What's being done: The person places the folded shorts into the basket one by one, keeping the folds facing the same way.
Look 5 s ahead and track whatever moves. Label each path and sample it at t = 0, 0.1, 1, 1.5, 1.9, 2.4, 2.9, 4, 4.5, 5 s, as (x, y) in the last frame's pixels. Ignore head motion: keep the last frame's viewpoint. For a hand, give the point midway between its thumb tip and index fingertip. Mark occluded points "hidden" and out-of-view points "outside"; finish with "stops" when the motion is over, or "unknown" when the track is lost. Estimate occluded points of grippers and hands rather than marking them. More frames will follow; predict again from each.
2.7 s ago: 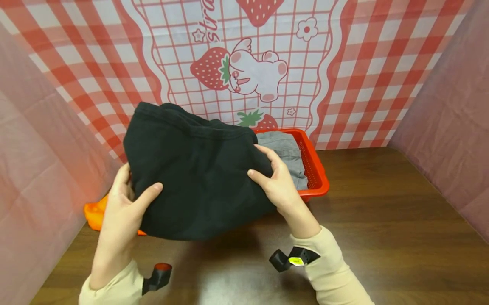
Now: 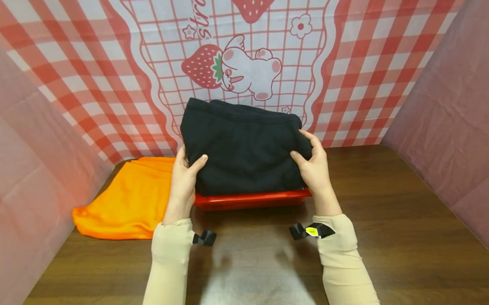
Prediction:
folded black shorts: (244, 148) (245, 150) (247, 160) stops
left hand: (207, 146) (207, 147) (209, 157) (207, 159) (205, 155) (222, 159) (224, 165) (227, 173) (222, 175) (223, 181)
right hand: (299, 140) (298, 141) (297, 150) (299, 150) (296, 145) (276, 155) (276, 161) (279, 166) (282, 167) (283, 173)

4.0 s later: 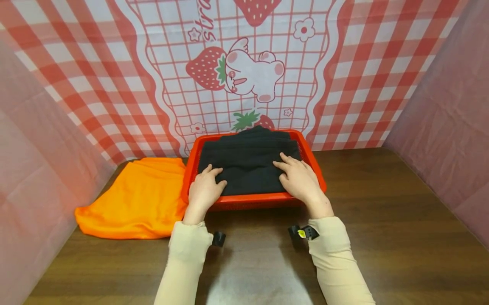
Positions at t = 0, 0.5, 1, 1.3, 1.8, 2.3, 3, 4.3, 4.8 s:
left hand: (229, 174) (225, 176) (225, 182) (224, 183) (224, 182) (219, 178) (205, 166) (177, 179) (156, 181)
right hand: (281, 168) (285, 168) (285, 175) (285, 177) (285, 176) (282, 172) (267, 165) (239, 172) (216, 184)

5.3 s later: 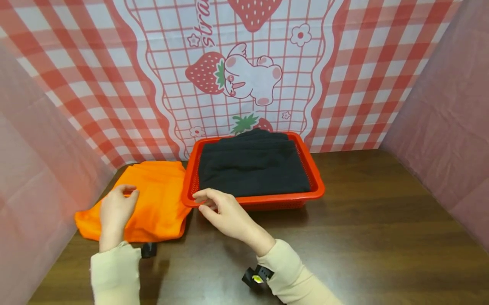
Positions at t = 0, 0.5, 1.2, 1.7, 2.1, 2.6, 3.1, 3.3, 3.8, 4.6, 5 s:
left hand: (142, 188) (130, 195) (123, 203) (116, 211) (115, 217) (108, 217) (116, 211) (121, 212) (125, 213) (117, 199) (113, 192)
right hand: (201, 202) (187, 226) (188, 231) (195, 224) (195, 221) (187, 220) (186, 219) (185, 221) (185, 220) (186, 221) (177, 225)

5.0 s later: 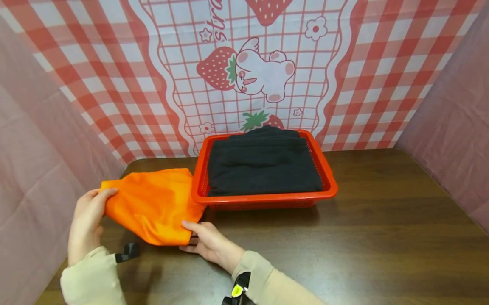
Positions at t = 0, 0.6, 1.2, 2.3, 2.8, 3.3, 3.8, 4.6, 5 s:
folded orange shorts: (155, 204) (146, 213) (130, 221) (101, 223) (94, 220) (103, 214) (119, 198) (156, 185) (181, 176)
left hand: (124, 188) (109, 184) (88, 187) (43, 188) unknown
right hand: (187, 222) (179, 228) (170, 231) (164, 227) (167, 220) (187, 198) (209, 180) (241, 165) (255, 154)

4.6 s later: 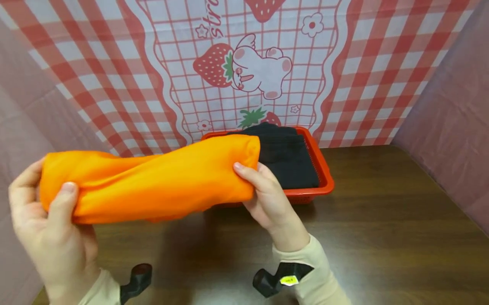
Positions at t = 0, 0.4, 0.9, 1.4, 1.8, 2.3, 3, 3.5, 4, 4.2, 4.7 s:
folded orange shorts: (153, 182) (177, 173) (213, 158) (234, 146) (241, 121) (250, 96) (255, 89) (259, 120) (261, 140) (261, 147) (263, 154)
left hand: (69, 169) (99, 154) (140, 132) (168, 111) (180, 91) (192, 66) (205, 74) (211, 117) (221, 137) (225, 141) (228, 147)
right hand: (237, 162) (250, 151) (279, 138) (296, 126) (299, 108) (309, 75) (308, 65) (309, 103) (309, 129) (305, 138) (308, 145)

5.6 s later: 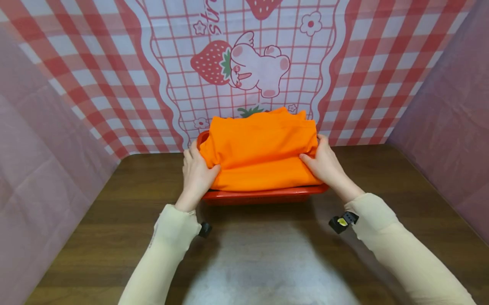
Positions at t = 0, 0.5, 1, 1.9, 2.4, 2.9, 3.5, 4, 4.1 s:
left hand: (216, 151) (254, 156) (252, 152) (254, 159) (246, 162) (245, 165) (242, 165) (237, 169) (238, 170)
right hand: (311, 144) (278, 155) (276, 149) (276, 154) (285, 154) (285, 155) (290, 160) (292, 164) (291, 165)

